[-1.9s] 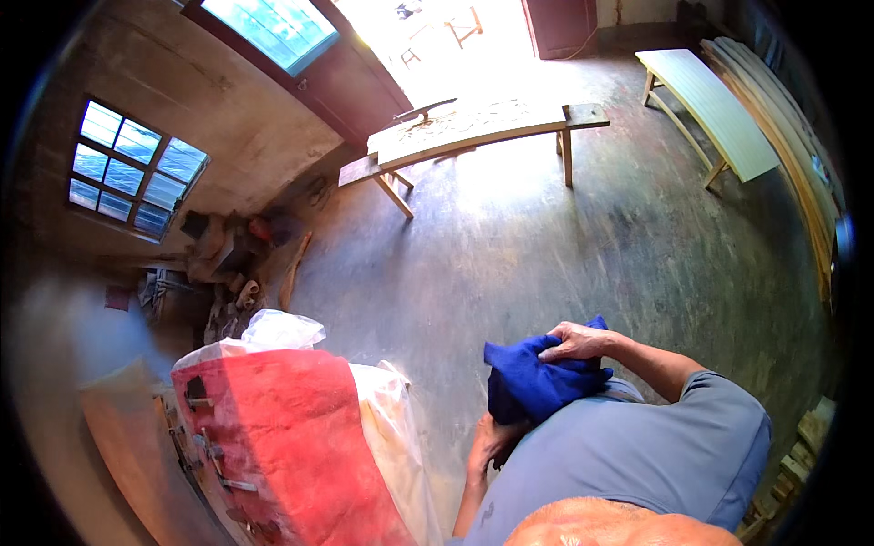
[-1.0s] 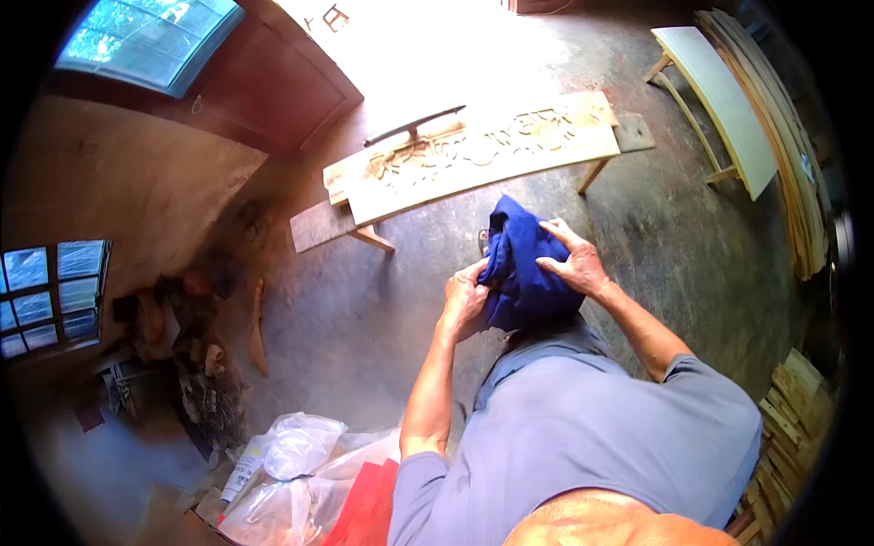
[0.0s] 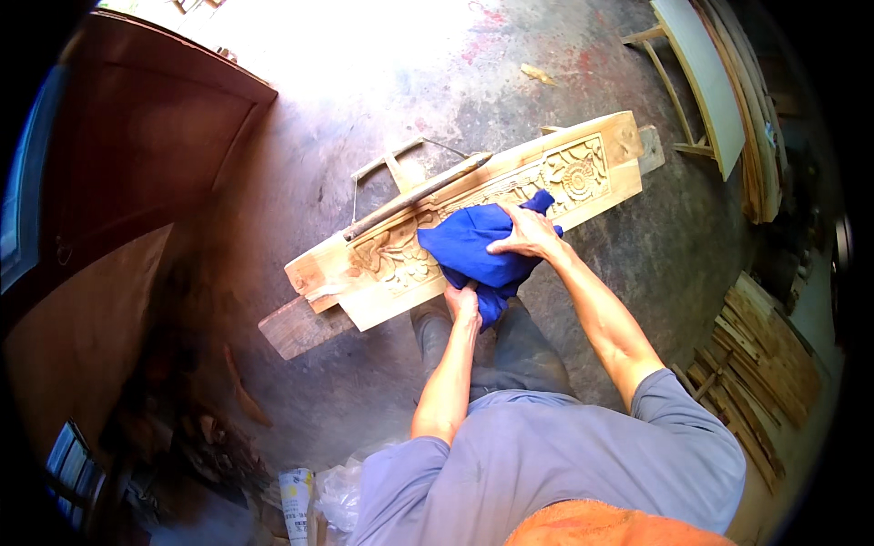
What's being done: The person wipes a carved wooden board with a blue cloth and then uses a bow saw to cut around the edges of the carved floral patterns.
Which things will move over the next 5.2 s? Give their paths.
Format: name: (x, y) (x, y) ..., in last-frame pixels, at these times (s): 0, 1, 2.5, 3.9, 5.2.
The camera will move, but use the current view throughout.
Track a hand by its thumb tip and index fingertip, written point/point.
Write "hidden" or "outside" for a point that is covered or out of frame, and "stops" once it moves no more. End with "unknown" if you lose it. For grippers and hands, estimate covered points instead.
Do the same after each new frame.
blue cloth: (483, 248) (537, 219) (556, 205) (574, 174) (574, 174)
wooden bow saw: (403, 182) (403, 182) (403, 182) (398, 149) (467, 107)
left hand: (478, 273)/(466, 261) (543, 248)/(544, 255) (521, 248)/(528, 242) (450, 239)/(448, 235) (469, 205)/(497, 207)
right hand: (494, 252)/(506, 201) (563, 207)/(542, 192) (574, 212)/(574, 182) (448, 160)/(451, 152) (492, 203)/(501, 223)

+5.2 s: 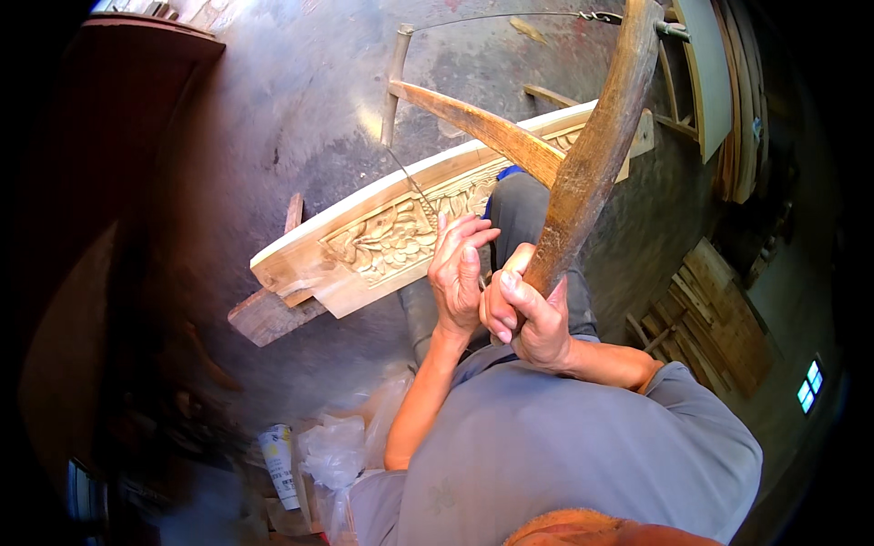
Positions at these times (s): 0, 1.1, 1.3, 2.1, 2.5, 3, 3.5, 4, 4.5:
wooden bow saw: (485, 128) (502, 133) (478, 127) (470, 116) (493, 120) (484, 123) (459, 120) (451, 120) (464, 131)
left hand: (472, 248)/(496, 235) (479, 243)/(498, 227) (463, 234)/(477, 211) (388, 238)/(341, 201) (477, 270)/(441, 204) (485, 250)/(477, 249) (483, 238)/(477, 234) (484, 242)/(474, 244) (501, 257)/(486, 266)
right hand: (510, 273)/(515, 289) (520, 246)/(517, 280) (490, 237)/(490, 270) (478, 228)/(490, 268) (510, 219)/(513, 261) (494, 214)/(497, 256) (467, 219)/(478, 248) (448, 236)/(468, 264) (468, 265)/(499, 292)

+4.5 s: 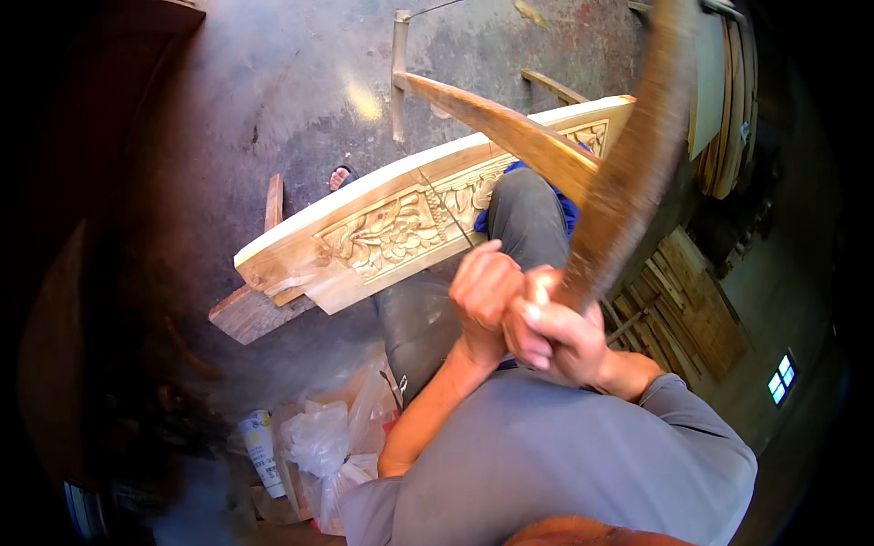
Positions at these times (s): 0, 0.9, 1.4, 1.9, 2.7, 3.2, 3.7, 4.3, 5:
wooden bow saw: (503, 128) (502, 132) (515, 130) (490, 121) (456, 120) (474, 123) (483, 134) (539, 135) (483, 124)
left hand: (533, 269)/(516, 276) (535, 283)/(523, 286) (469, 238)/(476, 261) (459, 238)/(468, 261) (451, 226)/(461, 249) (458, 229)/(471, 250) (469, 250)/(483, 274) (468, 249)/(477, 274) (451, 231)/(465, 259)
right hand: (523, 293)/(550, 319) (512, 320)/(544, 334) (533, 330)/(551, 344) (501, 325)/(537, 330) (479, 301)/(515, 308) (490, 308)/(523, 311) (495, 362)/(539, 363) (539, 356)/(564, 354) (489, 326)/(522, 327)

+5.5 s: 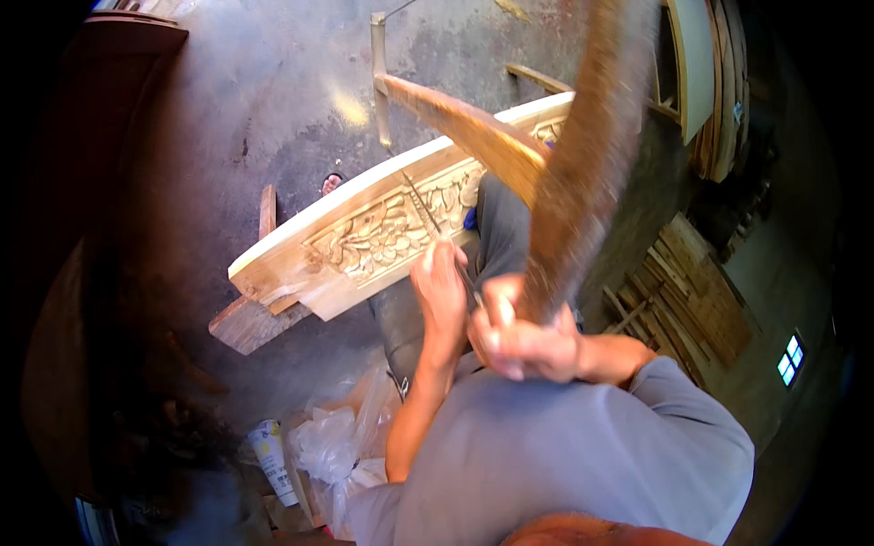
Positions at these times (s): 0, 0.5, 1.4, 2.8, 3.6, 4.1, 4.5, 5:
wooden bow saw: (467, 130) (470, 133) (419, 125) (464, 122) (473, 141) (471, 147) (466, 136) (479, 146)
left hand: (447, 247)/(459, 271) (448, 241)/(462, 265) (437, 232)/(448, 252) (442, 237)/(459, 262) (451, 245)/(469, 267) (454, 250)/(470, 273) (451, 245)/(468, 266) (458, 249)/(476, 278)
right hand: (484, 338)/(519, 337) (492, 335)/(525, 333) (453, 297)/(491, 302) (477, 332)/(513, 332) (493, 345)/(530, 344) (495, 362)/(535, 360) (486, 335)/(525, 339) (494, 378)/(539, 369)

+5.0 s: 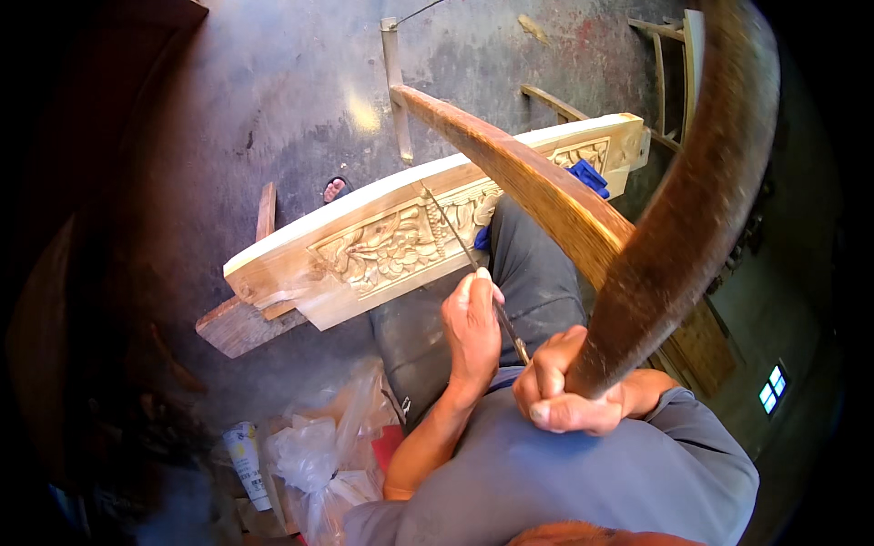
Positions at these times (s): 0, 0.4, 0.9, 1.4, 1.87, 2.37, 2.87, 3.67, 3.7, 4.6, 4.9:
wooden bow saw: (516, 168) (555, 162) (522, 151) (483, 141) (477, 141) (507, 157) (514, 165) (478, 165) (490, 172) (488, 161) (442, 153)
left hand: (478, 271)/(493, 301) (470, 271)/(478, 303) (464, 264)/(469, 289) (460, 264)/(471, 286) (459, 260)/(472, 281) (476, 272)/(490, 299) (487, 279)/(496, 300) (474, 275)/(487, 296) (474, 274)/(487, 295) (477, 270)/(490, 292) (461, 254)/(473, 272)
right hand: (526, 409)/(569, 399) (560, 401)/(580, 398) (528, 360)/(555, 366) (506, 368)/(539, 367) (502, 357)/(541, 357) (531, 399)/(570, 391) (543, 405)/(577, 398) (514, 404)/(550, 399) (518, 406)/(555, 401) (522, 393)/(563, 387) (489, 355)/(525, 360)

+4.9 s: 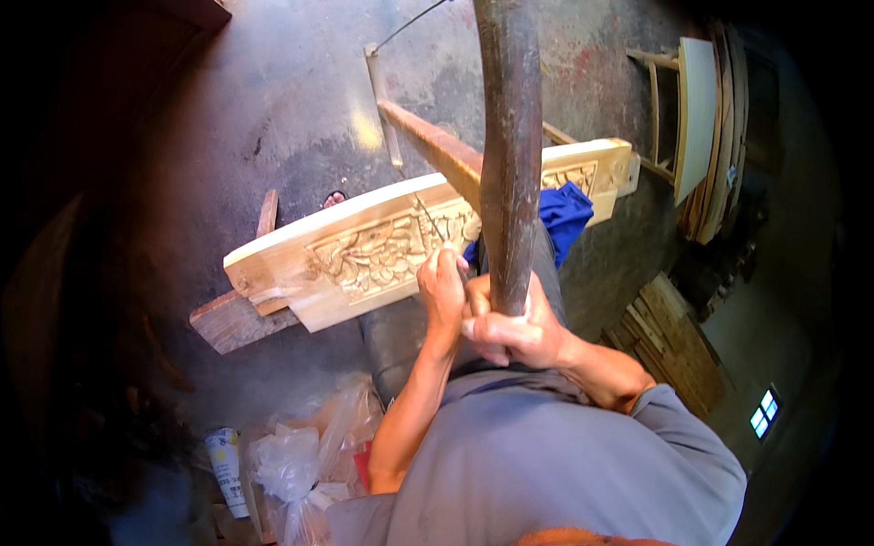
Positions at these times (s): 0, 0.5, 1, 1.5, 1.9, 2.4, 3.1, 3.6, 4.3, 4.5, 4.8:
wooden bow saw: (440, 150) (434, 139) (466, 151) (451, 130) (451, 138) (422, 140) (449, 162) (460, 144) (457, 151) (404, 142) (449, 145)
left hand: (454, 246)/(464, 266) (456, 248)/(460, 263) (464, 256)/(479, 276) (457, 247)/(462, 267) (460, 249)/(462, 270) (450, 242)/(459, 260) (467, 254)/(482, 275) (455, 246)/(464, 264) (461, 248)/(467, 268) (449, 240)/(454, 257) (457, 240)/(470, 258)
right hand: (472, 324)/(506, 332) (461, 316)/(490, 325) (492, 326)/(514, 341) (475, 304)/(500, 326) (481, 306)/(503, 328) (458, 299)/(481, 313) (486, 340)/(513, 348) (483, 302)/(500, 322) (479, 317)/(496, 329) (449, 299)/(459, 298) (478, 310)/(493, 318)

